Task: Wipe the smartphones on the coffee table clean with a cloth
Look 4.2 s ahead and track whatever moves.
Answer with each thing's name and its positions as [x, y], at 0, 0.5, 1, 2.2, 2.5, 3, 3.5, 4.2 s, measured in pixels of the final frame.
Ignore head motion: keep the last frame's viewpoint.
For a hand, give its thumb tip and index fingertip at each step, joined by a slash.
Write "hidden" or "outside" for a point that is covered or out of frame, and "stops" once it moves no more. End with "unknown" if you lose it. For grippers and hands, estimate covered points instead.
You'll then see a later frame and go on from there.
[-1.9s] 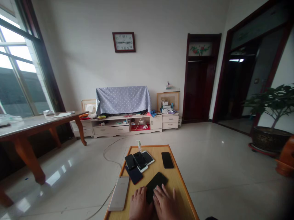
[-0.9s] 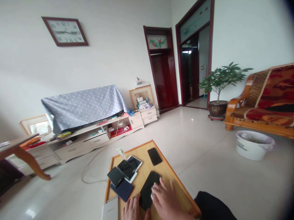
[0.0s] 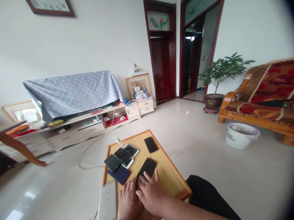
small white cloth: hidden hidden hidden hidden [147, 164] [148, 164] [148, 169] [154, 169]
right hand: [138, 190]/[135, 181] [138, 189]/[134, 181] [142, 179]/[138, 174] [138, 179]/[135, 176] [148, 164]/[145, 160] [148, 168]/[145, 165] [148, 175]/[144, 172] [154, 169]/[151, 165]

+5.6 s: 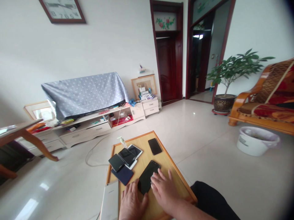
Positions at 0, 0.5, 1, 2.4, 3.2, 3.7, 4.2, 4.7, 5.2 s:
small white cloth: hidden [155, 176] [155, 173] hidden [151, 169] [149, 167] [147, 168] [149, 172] [151, 175]
right hand: [154, 183]/[149, 178] [155, 178]/[152, 173] [156, 175]/[153, 170] [148, 184]/[144, 180] [151, 170]/[150, 166] [150, 167]/[149, 163] [148, 169]/[145, 163] [148, 175]/[148, 167] [151, 178]/[149, 172]

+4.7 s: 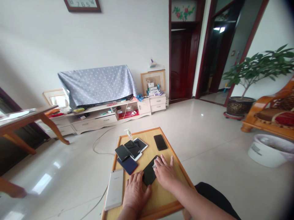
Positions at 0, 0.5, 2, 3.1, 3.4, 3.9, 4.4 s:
small white cloth: [155, 165] [157, 169] [154, 166] [146, 171] hidden hidden hidden
right hand: [155, 168]/[154, 161] [158, 172]/[155, 165] [152, 168]/[151, 165] [145, 176]/[143, 171] [152, 172]/[148, 169] [149, 182]/[145, 178] [148, 186]/[144, 179]

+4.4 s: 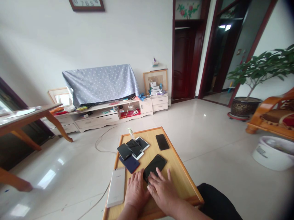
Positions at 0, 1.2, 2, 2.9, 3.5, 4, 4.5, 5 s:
small white cloth: hidden [162, 165] [158, 165] [161, 165] [158, 163] [156, 160] [153, 164] [156, 158]
right hand: [150, 185]/[146, 178] [168, 160]/[165, 155] [161, 161]/[159, 164] [157, 175]/[158, 164] [153, 173]/[155, 162] [152, 169]/[154, 160] [149, 176]/[147, 165] [152, 169]/[152, 160]

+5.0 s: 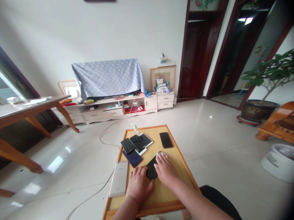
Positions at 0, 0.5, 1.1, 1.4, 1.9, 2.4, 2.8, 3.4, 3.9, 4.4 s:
small white cloth: [160, 155] [157, 155] [152, 163] [161, 156] [159, 159] [161, 159] [161, 157] [159, 156] [165, 153] [167, 160]
right hand: [155, 165]/[155, 157] [155, 163]/[154, 154] [148, 174]/[146, 165] [157, 163]/[155, 156] [159, 166]/[153, 162] [161, 164]/[156, 162] [158, 168]/[154, 160] [154, 166]/[151, 159] [158, 163]/[156, 156] [161, 172]/[155, 164]

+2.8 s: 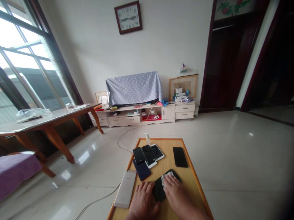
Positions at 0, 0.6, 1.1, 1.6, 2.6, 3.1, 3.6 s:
black smartphone: [165, 185] [165, 185] [165, 185] [165, 185] [169, 184] [168, 176] [168, 176]
small white cloth: [166, 178] [163, 177] [171, 175] [171, 184] [208, 213] outside outside
left hand: [156, 206]/[156, 185] [156, 207]/[156, 182] [156, 207]/[155, 182] [159, 204]/[156, 183] [167, 204]/[164, 187] [168, 190]/[164, 187] [172, 187]/[169, 188]
right hand: [164, 189]/[162, 178] [160, 186]/[159, 176] [165, 183]/[165, 174] [167, 196]/[162, 183] [188, 203]/[186, 206] [193, 186]/[187, 187] [171, 182]/[168, 189]

